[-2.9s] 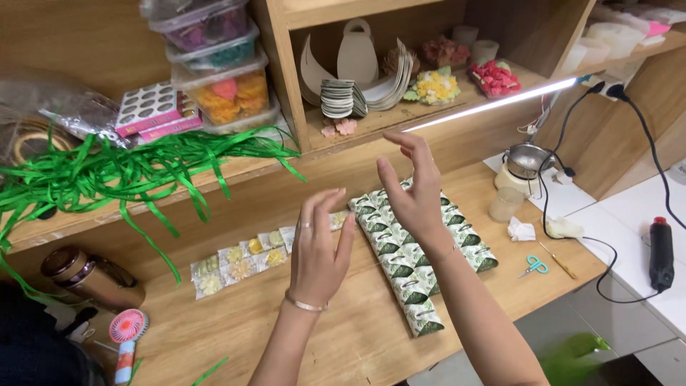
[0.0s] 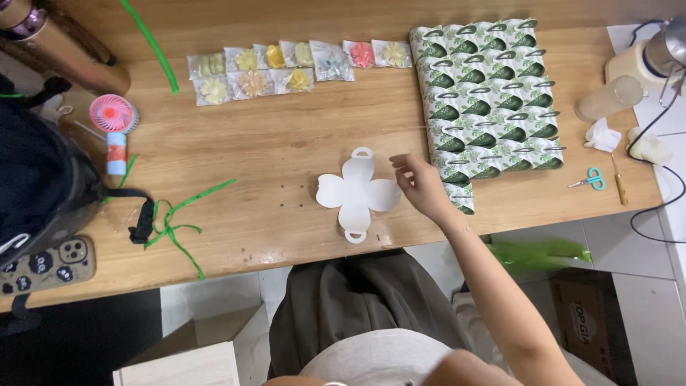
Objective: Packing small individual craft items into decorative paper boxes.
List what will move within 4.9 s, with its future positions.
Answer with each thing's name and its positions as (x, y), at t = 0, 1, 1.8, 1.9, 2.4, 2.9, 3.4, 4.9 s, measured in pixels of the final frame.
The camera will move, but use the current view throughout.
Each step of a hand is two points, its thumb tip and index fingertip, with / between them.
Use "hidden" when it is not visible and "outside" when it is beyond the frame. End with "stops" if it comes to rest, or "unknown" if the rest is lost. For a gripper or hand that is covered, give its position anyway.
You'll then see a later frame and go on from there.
green leaf-patterned paper box: (358, 194) (358, 194) (358, 194) (358, 194) (358, 194) (371, 213) (372, 221) (375, 228)
pale yellow flower packet: (392, 54) hidden (546, 92) (630, 95) (411, 246) (406, 253) (407, 238) (396, 241)
left hand: (470, 361)/(464, 333) (325, 218)/(314, 215) (327, 213)/(316, 213) (324, 214)/(313, 214) (322, 220)/(310, 214) (335, 217)/(320, 216) (343, 225)/(328, 220) (344, 238)/(327, 230)
right hand: (397, 175)/(391, 162) (383, 64)/(387, 42) (533, 94)/(538, 91) (617, 84)/(616, 83) (412, 245)/(411, 233) (408, 250)/(405, 250) (413, 232)/(409, 234) (399, 236)/(399, 235)

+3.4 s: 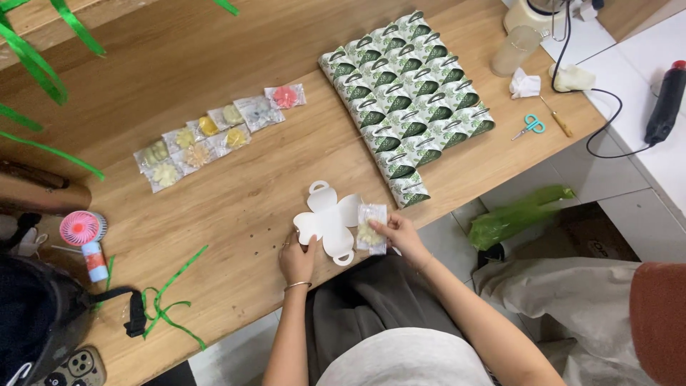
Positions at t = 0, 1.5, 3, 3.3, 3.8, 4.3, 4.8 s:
green leaf-patterned paper box: (330, 223) (337, 228) (331, 230) (333, 221) (322, 235) (316, 230) (312, 220)
pale yellow flower packet: (372, 228) (373, 231) (359, 206) (341, 245) (664, 213) (314, 221) (317, 219)
left hand: (315, 237)/(302, 237) (322, 248)/(304, 247) (322, 246)/(305, 242) (321, 249)/(306, 238) (309, 253)/(292, 249) (308, 245)/(293, 242) (309, 242)/(287, 233)
right hand: (374, 220)/(373, 224) (368, 229)/(370, 229) (358, 206)/(351, 202) (338, 235)/(337, 237) (632, 187)/(609, 193) (313, 222)/(329, 216) (315, 218)/(332, 202)

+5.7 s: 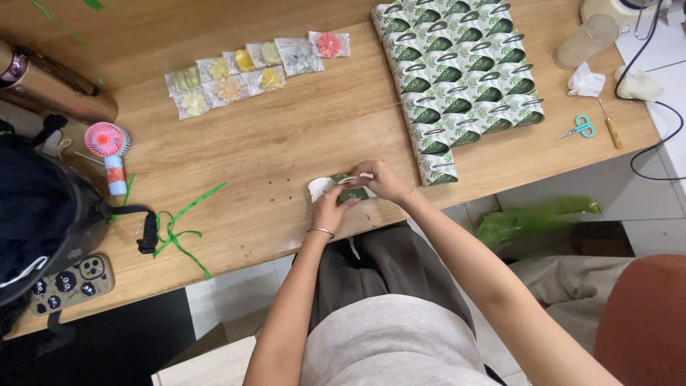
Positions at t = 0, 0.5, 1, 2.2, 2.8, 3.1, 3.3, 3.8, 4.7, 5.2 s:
left hand: (359, 201)/(350, 191) (356, 195)/(345, 189) (313, 194)/(299, 180) (342, 197)/(337, 189) (341, 195)/(335, 191) (341, 195)/(335, 191) (340, 193)/(336, 188) (340, 190)/(339, 184) (328, 185)/(321, 177) (328, 188)/(324, 178)
right hand: (352, 181)/(352, 177) (354, 190)/(352, 183) (347, 190)/(345, 185) (347, 192)/(341, 183) (354, 190)/(350, 182) (377, 177)/(387, 161) (363, 191)/(365, 168) (354, 194)/(352, 178) (338, 190)/(337, 181) (336, 189)/(336, 181)

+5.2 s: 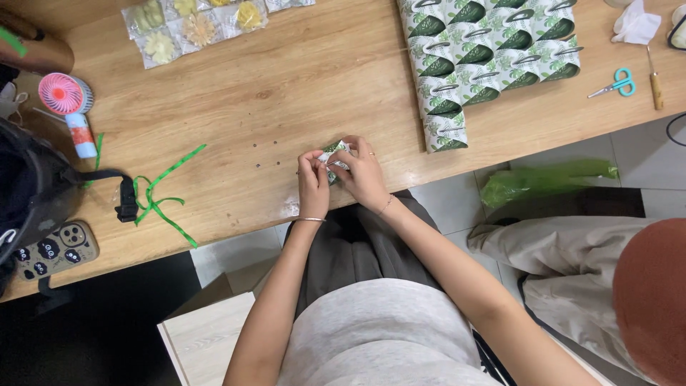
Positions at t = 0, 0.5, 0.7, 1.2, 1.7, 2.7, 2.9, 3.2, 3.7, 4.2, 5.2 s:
green leaf-patterned paper box: (334, 161) (336, 159) (335, 161) (333, 174) (503, 117) (497, 135) stops
left hand: (323, 165)/(319, 153) (325, 166)/(321, 157) (325, 167)/(317, 161) (319, 172)/(324, 175) (323, 174)/(329, 177) (324, 173)/(329, 177) (324, 173)/(329, 176) (325, 178)/(330, 185) (325, 179)/(330, 184) (348, 157)/(349, 151) unknown
right hand: (332, 168)/(332, 159) (333, 167)/(334, 158) (335, 169)/(334, 158) (330, 177)/(327, 157) (525, 125)/(520, 123) (430, 168)/(427, 157) (438, 167)/(435, 157) (441, 171)/(440, 158) unknown

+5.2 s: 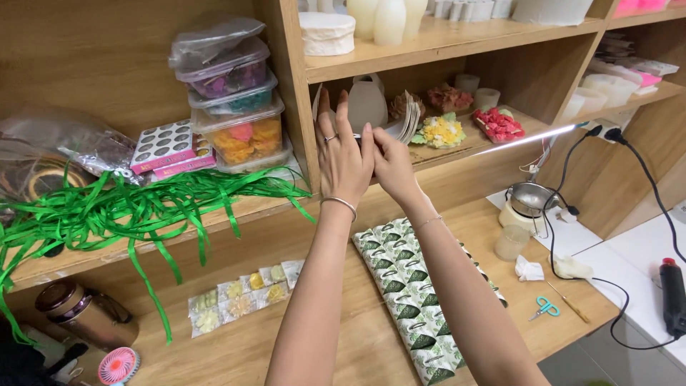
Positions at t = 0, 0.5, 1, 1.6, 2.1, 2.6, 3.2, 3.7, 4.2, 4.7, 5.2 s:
green leaf-patterned paper box: hidden (367, 132) (391, 119) (431, 143) (437, 273) (341, 376) (347, 380) (347, 380) (347, 380) (347, 380) outside
pink flower packet: (318, 257) (318, 257) (318, 257) (318, 257) (318, 257) (318, 257) (318, 257) (324, 266) (329, 276) (359, 365) (345, 384)
left hand: (368, 127)/(341, 93) (381, 129)/(344, 92) (392, 136)/(352, 94) (397, 146)/(360, 96) (374, 294)/(365, 275) outside outside outside outside outside outside
right hand: (367, 137)/(366, 147) (372, 137)/(373, 141) (411, 119)/(404, 121) (469, 170)/(462, 163) (461, 289)/(458, 278) outside (331, 274)/(329, 263) (328, 268)/(329, 255) (328, 282)/(339, 273) (356, 360)/(365, 355) (340, 383)/(357, 372)

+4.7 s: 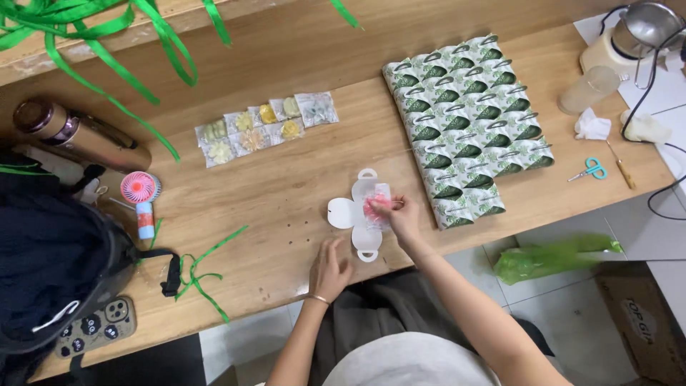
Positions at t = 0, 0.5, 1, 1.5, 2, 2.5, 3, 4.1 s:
green leaf-patterned paper box: (362, 217) (358, 225) (360, 234) (364, 239) (361, 234) (363, 234) (363, 248) (361, 249)
pink flower packet: (376, 206) (360, 221) (363, 233) (364, 230) (360, 233) (355, 237) hidden hidden
left hand: (349, 259)/(338, 237) (360, 259)/(361, 254) (358, 268)/(368, 247) (369, 252)/(362, 239) (369, 242)/(354, 236) (339, 248)/(320, 227) (352, 245)/(349, 236) (356, 251)/(351, 246)
right hand: (374, 201)/(383, 198) (354, 219)/(372, 212) (364, 206)/(379, 197) (369, 220)/(367, 217) (372, 239)/(369, 229) (370, 236)/(370, 229) (362, 239)/(362, 235) (366, 252)/(362, 241)

